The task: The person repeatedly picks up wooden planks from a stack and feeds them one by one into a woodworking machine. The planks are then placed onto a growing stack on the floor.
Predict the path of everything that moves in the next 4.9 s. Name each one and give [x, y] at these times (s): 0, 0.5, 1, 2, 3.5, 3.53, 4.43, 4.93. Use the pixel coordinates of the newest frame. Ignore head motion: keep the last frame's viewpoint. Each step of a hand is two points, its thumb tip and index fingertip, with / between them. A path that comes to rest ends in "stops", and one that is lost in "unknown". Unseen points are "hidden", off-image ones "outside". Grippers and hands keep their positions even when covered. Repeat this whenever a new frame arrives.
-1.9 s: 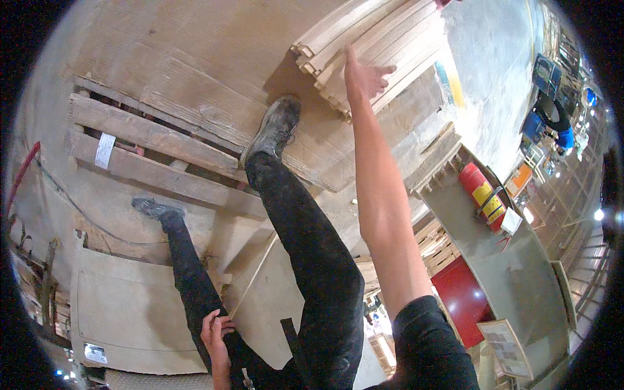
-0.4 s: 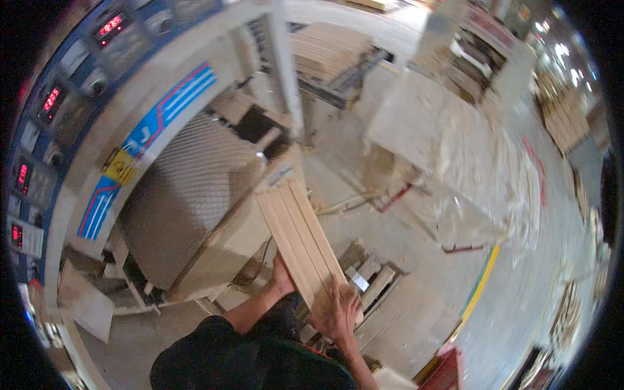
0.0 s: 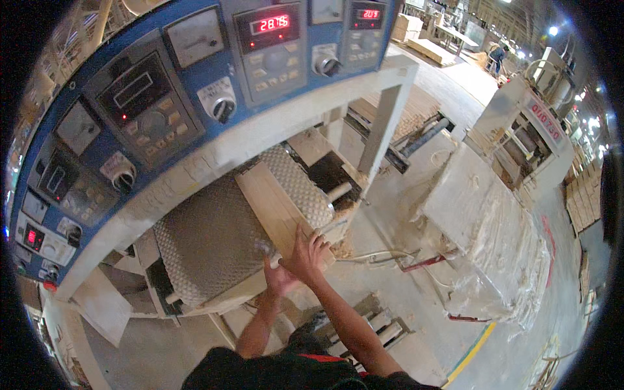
bundle of light wooden planks: [279, 212] [265, 193] [279, 200] hidden hidden hidden hidden hidden
left hand: [264, 255]/[296, 250] [248, 287]/[269, 286] [343, 283]/[346, 293] outside/[315, 387] [310, 387]/[310, 381] [310, 387]/[310, 381] [316, 380]/[315, 375] [320, 382]/[317, 376]
right hand: [283, 258]/[303, 223] [262, 229]/[282, 200] [374, 363]/[385, 362] outside outside outside outside outside

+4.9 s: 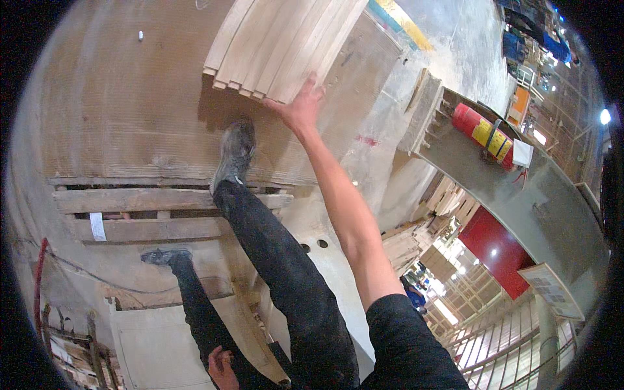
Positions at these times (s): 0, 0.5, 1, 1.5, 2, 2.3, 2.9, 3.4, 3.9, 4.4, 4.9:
bundle of light wooden planks: [318, 47] [320, 45] [311, 63] [305, 81] [256, 266] outside outside outside outside outside hidden
left hand: [226, 354]/[221, 346] [229, 354]/[225, 347] [230, 352]/[226, 344] [228, 355]/[223, 348] [222, 362]/[217, 355] outside/[181, 385] outside outside outside outside [234, 367]/[232, 355]
right hand: [268, 102]/[321, 73] [271, 97]/[327, 71] [258, 133]/[312, 103] [262, 122]/[318, 107] [283, 299]/[290, 259] outside outside outside outside [122, 357]/[98, 351] [261, 186]/[295, 158]

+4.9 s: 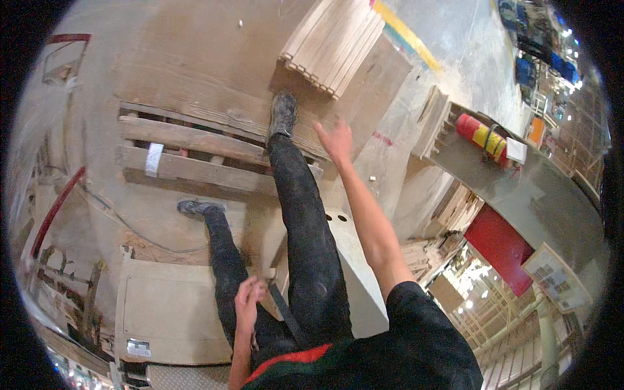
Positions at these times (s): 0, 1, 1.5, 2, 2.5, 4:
bundle of light wooden planks: [346, 51] [341, 46] [317, 94] [163, 361] outside hidden
left hand: [252, 286]/[252, 277] [268, 260]/[268, 259] [262, 275]/[264, 268] [174, 339]/[171, 321] [201, 374]/[179, 371] [156, 339]/[149, 330]
right hand: [316, 123]/[339, 112] [308, 57]/[351, 54] [317, 134]/[342, 121] [238, 358]/[184, 343] [196, 381]/[172, 389] [152, 304]/[129, 282]

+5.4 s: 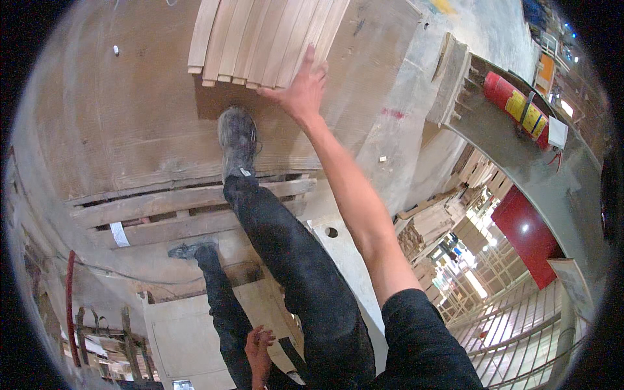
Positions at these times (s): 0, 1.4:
bundle of light wooden planks: [307, 41] [318, 59]
right hand: [265, 92]/[321, 46] [268, 123]/[329, 105]

